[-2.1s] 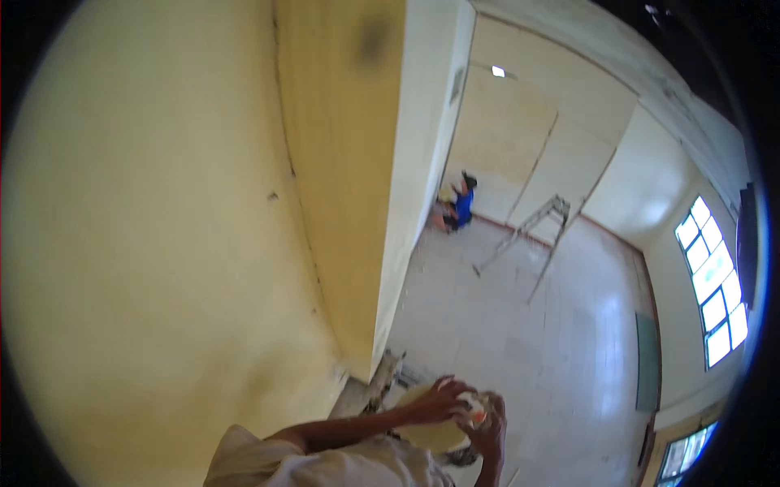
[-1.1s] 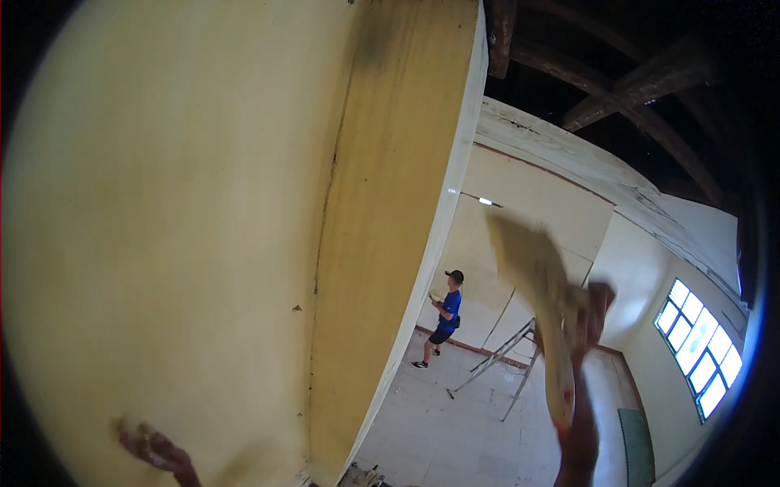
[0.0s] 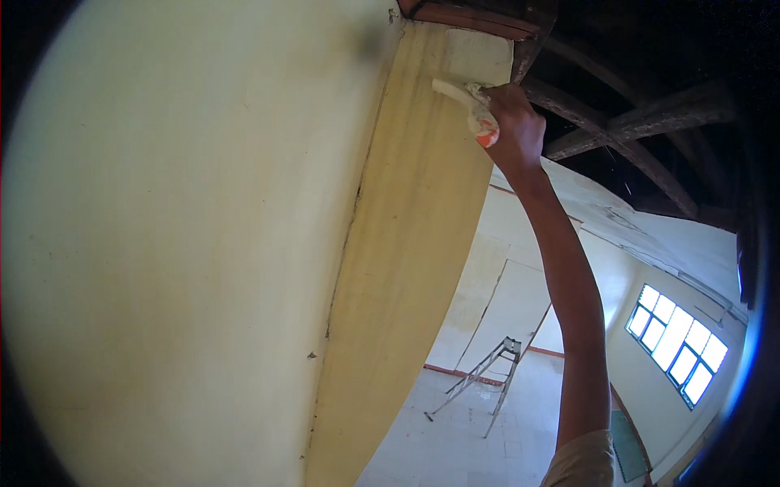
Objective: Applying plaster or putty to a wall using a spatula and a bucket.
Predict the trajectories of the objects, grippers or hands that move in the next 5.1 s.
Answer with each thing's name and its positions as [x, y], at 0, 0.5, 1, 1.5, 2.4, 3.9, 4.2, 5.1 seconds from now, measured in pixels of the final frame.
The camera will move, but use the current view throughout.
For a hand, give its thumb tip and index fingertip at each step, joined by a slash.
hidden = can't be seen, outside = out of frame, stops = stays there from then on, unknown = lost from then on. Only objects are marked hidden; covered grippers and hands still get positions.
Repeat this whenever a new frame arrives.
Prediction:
paint-covered brush with orange handle tip: [473, 103] [491, 107] [435, 51] [421, 40] [418, 60] [366, 415] [438, 435] outside
right hand: [480, 114]/[484, 95] [499, 127]/[508, 105] [458, 59]/[458, 49] [444, 51]/[442, 41] [427, 69]/[434, 57] [366, 425]/[370, 414] [442, 443]/[447, 439] outside

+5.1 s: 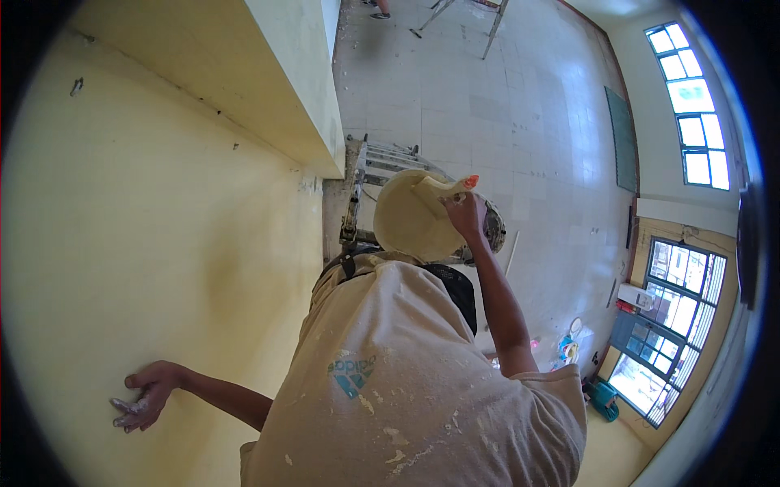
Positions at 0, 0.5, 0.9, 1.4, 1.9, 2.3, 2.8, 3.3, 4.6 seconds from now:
paint-covered brush with orange handle tip: [440, 191] [441, 189] [441, 194] [449, 199] [463, 206] outside hidden hidden hidden
right hand: [445, 201]/[454, 195] [446, 199]/[455, 194] [443, 204]/[450, 196] [451, 207]/[462, 209] [468, 208]/[477, 206] outside unknown

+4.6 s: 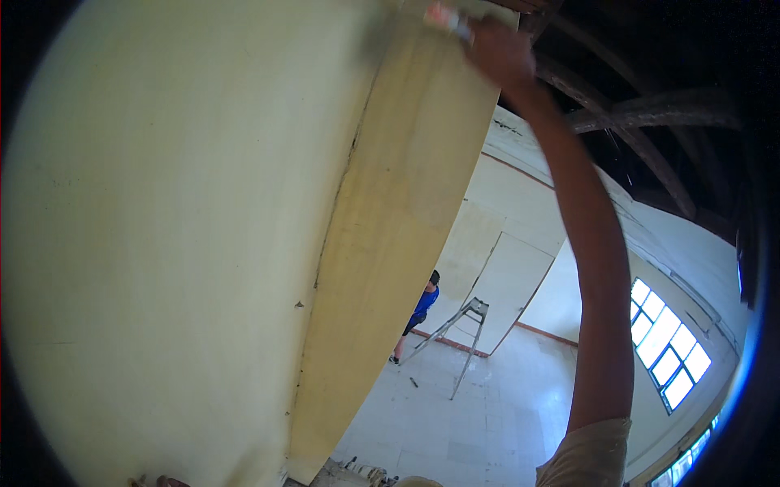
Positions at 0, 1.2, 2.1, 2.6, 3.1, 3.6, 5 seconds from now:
paint-covered brush with orange handle tip: [456, 24] [460, 228] [360, 237] [414, 14] [422, 86] [396, 28] [338, 284]
right hand: [462, 51]/[470, 42] [469, 236]/[476, 220] [377, 250]/[383, 237] [431, 27]/[430, 14] [433, 109]/[429, 78] [424, 39]/[410, 18] [344, 306]/[343, 300]

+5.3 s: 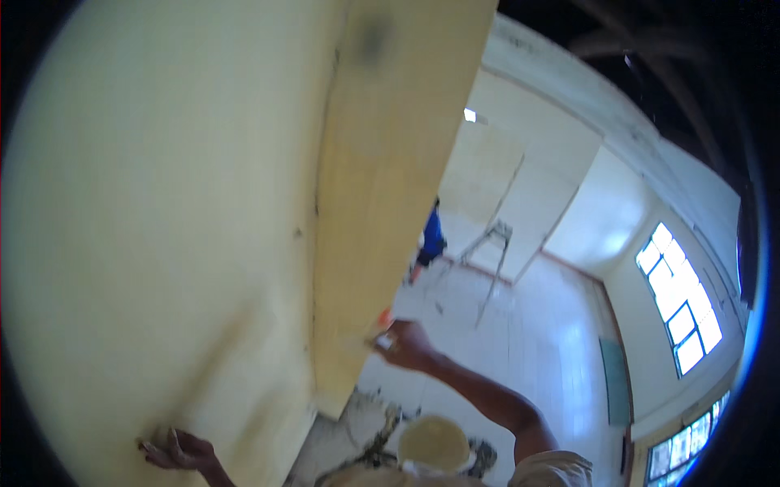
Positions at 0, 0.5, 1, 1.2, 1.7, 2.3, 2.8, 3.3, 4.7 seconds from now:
paint-covered brush with orange handle tip: [372, 337] [465, 418] [444, 424] [444, 423] [455, 430] [468, 437] [459, 234] outside outside
left hand: [173, 433]/[165, 426] [173, 408]/[142, 419] [174, 413]/[142, 408] [177, 413]/[143, 408] [173, 412]/[139, 411] [172, 416]/[140, 427] [174, 430]/[153, 428] [183, 431]/[168, 429] [189, 424]/[177, 428]
right hand: [377, 346]/[378, 332] [469, 423]/[475, 421] [448, 431]/[455, 425] [448, 431]/[453, 422] [461, 434]/[464, 434] [475, 438]/[480, 440] [468, 245]/[480, 239] outside outside

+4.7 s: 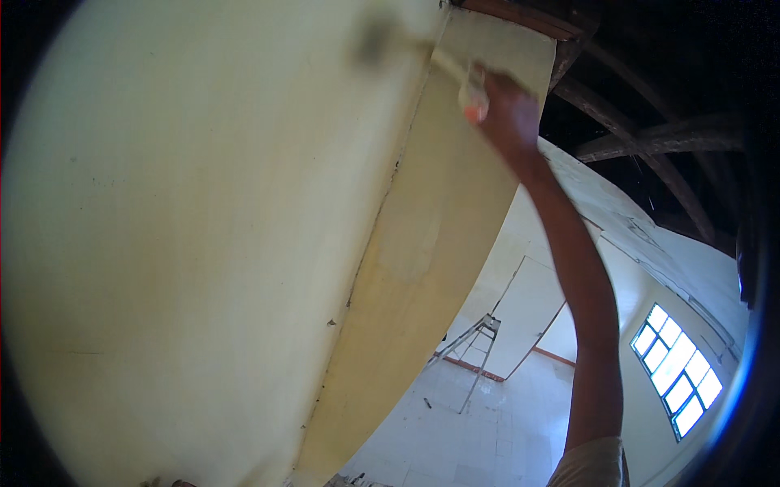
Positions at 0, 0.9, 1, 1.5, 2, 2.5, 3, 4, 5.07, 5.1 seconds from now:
paint-covered brush with orange handle tip: [467, 80] [451, 58] [432, 76] [357, 318] [421, 212] [391, 265] [382, 271] [489, 151] [410, 320] [401, 312]
left hand: [190, 482]/[179, 483] [187, 484]/[174, 482] [180, 485]/[170, 480] [181, 486]/[173, 482] outside outside outside/[173, 483] [176, 485]/[168, 476] [172, 481]/[157, 471] [173, 480]/[159, 470]
right hand: [477, 105]/[474, 70] [475, 56]/[461, 39] [458, 76]/[448, 58] [364, 326]/[375, 317] [431, 233]/[425, 216] [385, 275]/[399, 273] [385, 273]/[398, 262] [482, 166]/[492, 151] [410, 343]/[421, 335] [400, 328]/[412, 320]

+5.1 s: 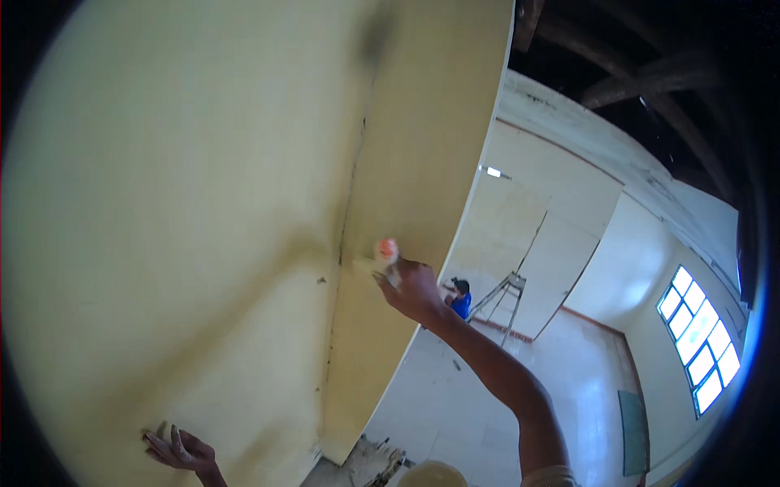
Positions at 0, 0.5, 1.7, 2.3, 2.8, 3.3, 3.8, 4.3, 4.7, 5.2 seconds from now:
paint-covered brush with orange handle tip: [383, 263] outside [379, 66] [376, 98] [406, 369] [481, 456] [470, 477] [453, 482] [444, 475] [455, 478]
left hand: [177, 437]/[164, 427] [188, 434]/[176, 431] [188, 438]/[179, 432] [187, 442]/[175, 431] [180, 431]/[153, 422] [169, 419]/[135, 415] [177, 416]/[135, 409] [184, 420]/[140, 414] unknown
right hand: [383, 279]/[395, 271] outside [405, 83]/[388, 69] [395, 129]/[375, 117] [405, 378]/[410, 369] [484, 457]/[490, 451] [473, 482]/[480, 477] [452, 486]/[457, 483] [443, 479]/[448, 476] [455, 481]/[460, 477]

